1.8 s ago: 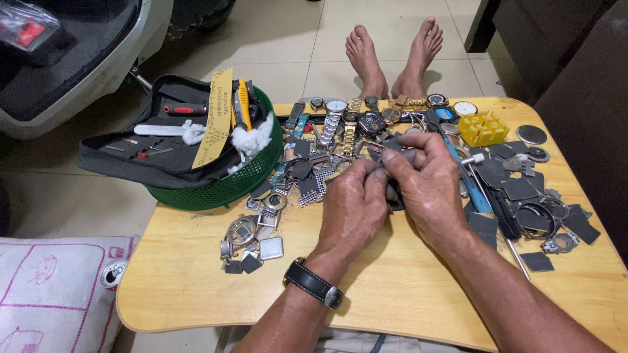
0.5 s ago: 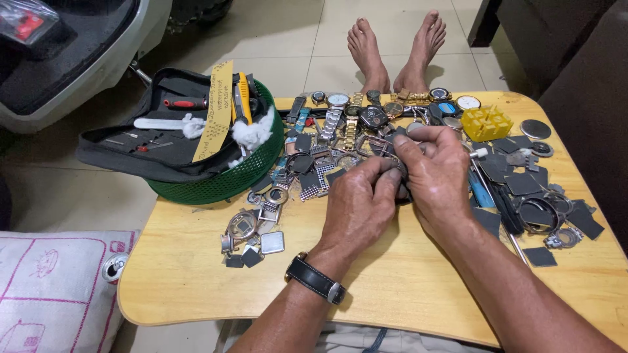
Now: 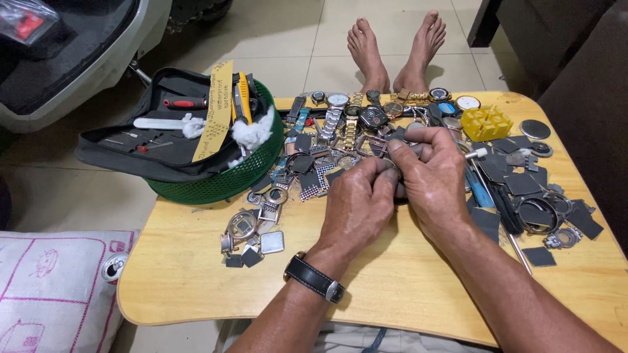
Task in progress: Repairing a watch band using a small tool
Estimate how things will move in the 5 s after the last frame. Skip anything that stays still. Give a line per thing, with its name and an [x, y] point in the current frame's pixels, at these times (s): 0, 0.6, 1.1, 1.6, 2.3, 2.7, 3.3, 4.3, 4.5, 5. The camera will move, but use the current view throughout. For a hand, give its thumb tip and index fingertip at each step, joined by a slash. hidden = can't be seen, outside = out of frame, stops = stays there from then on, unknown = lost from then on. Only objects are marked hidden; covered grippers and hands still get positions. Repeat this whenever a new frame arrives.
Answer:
left hand: [386, 176]/[399, 176] [383, 175]/[394, 177] [376, 171]/[389, 172] [377, 170]/[389, 171] [375, 168]/[388, 169] [380, 170]/[391, 173] [373, 165]/[385, 167] [376, 168]/[388, 171] [381, 169]/[393, 172] [385, 173]/[395, 173]

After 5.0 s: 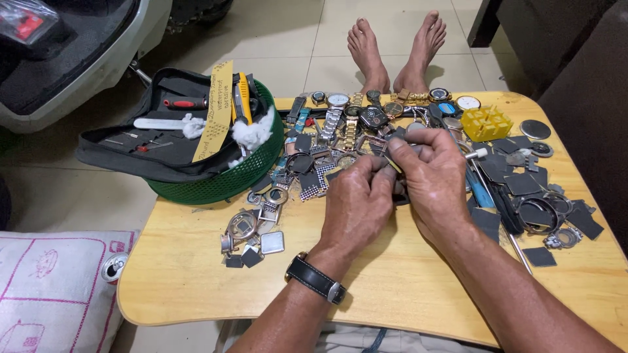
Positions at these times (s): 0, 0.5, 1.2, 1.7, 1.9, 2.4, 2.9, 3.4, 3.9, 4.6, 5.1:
right hand: [397, 142]/[411, 134] [382, 149]/[401, 132] [397, 142]/[412, 131] [398, 139]/[414, 133] [399, 141]/[414, 132] [390, 147]/[409, 133] [395, 141]/[410, 130] [386, 149]/[395, 138] [386, 152]/[394, 138] [386, 146]/[402, 134] [390, 144]/[399, 139]

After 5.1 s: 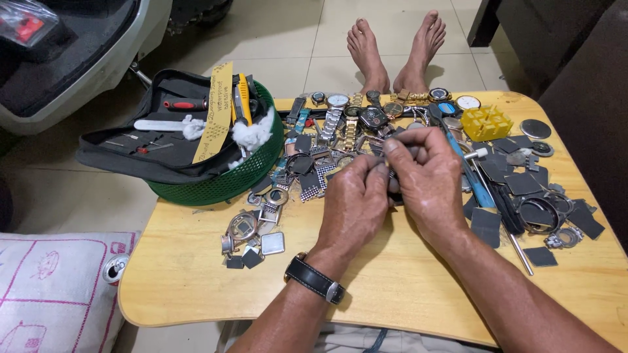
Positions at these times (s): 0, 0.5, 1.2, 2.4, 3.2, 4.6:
small folded dark sandpaper piece: [391, 140] [391, 145] [397, 137] [394, 136] [394, 138] [380, 157]
left hand: [376, 171]/[391, 174] [372, 169]/[389, 169] [384, 173]/[395, 174] [378, 170]/[390, 171] [376, 172]/[388, 175] [372, 177]/[379, 167]
right hand: [389, 143]/[398, 138] [389, 146]/[397, 141] [404, 143]/[414, 130] [398, 138]/[408, 130] [395, 141]/[407, 131] [374, 154]/[386, 135]

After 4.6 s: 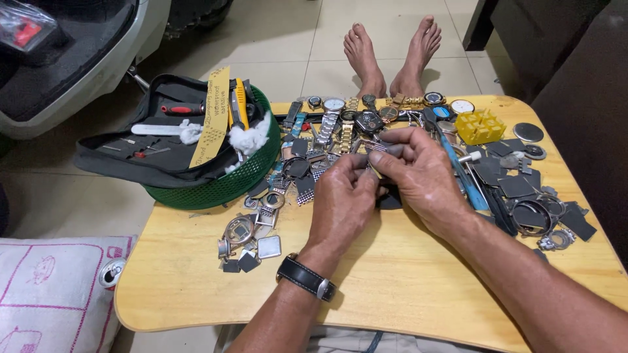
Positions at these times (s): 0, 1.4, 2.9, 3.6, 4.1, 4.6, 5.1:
silver metal link watch band: [381, 160] [386, 164] [387, 166] [383, 155] [379, 167] [387, 171] [387, 171]
small folded dark sandpaper piece: [378, 157] [389, 142] [391, 140] [378, 161] [389, 146] [392, 140] [392, 139]
left hand: [371, 177]/[377, 166] [376, 171]/[389, 177] [376, 172]/[390, 178] [363, 168]/[377, 174] [375, 174]/[384, 173] [373, 174]/[385, 175] [377, 174]/[388, 177]
right hand: [372, 153]/[384, 134] [388, 145]/[395, 134] [391, 144]/[399, 135] [374, 158]/[390, 139] [381, 153]/[397, 132] [393, 143]/[405, 132] [393, 144]/[403, 132]

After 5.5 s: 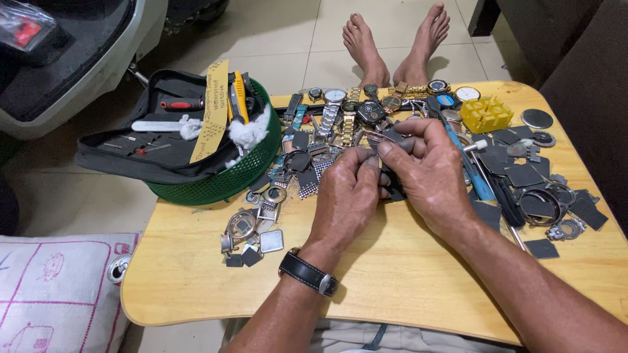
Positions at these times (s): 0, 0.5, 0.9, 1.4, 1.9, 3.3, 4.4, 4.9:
left hand: [372, 163]/[385, 167] [371, 161]/[384, 166] [385, 171]/[393, 170] [374, 168]/[387, 168] [375, 166]/[388, 168] [376, 160]/[385, 163] [365, 160]/[381, 163] [371, 164]/[386, 165]
right hand: [382, 146]/[399, 128] [389, 138]/[402, 127] [386, 142]/[397, 131] [392, 138]/[402, 126] stops

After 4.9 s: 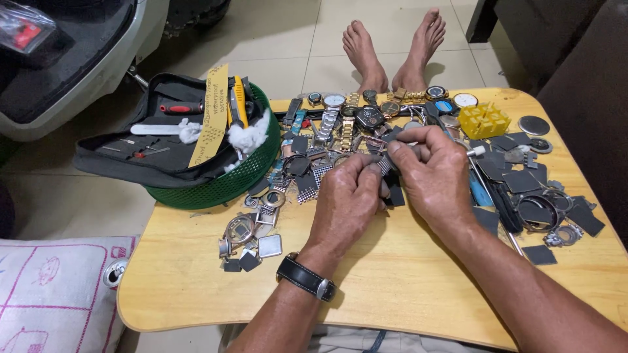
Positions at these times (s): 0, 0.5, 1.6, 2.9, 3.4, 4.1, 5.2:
silver metal link watch band: [384, 165] [385, 164] [385, 163] [373, 161] [370, 162] [364, 152] [366, 149]
small folded dark sandpaper piece: [392, 138] [392, 138] [391, 139] [381, 166] stops
left hand: [372, 169]/[388, 170] [374, 168]/[387, 173] [373, 169]/[388, 171] [368, 160]/[382, 167] [361, 155]/[377, 165] [357, 157]/[368, 163] [365, 156]/[373, 161]
right hand: [394, 145]/[400, 136] [391, 146]/[396, 137] [396, 146]/[395, 135] [382, 154]/[378, 144] [375, 156]/[376, 151] [372, 155]/[375, 147] [382, 157]/[384, 144]

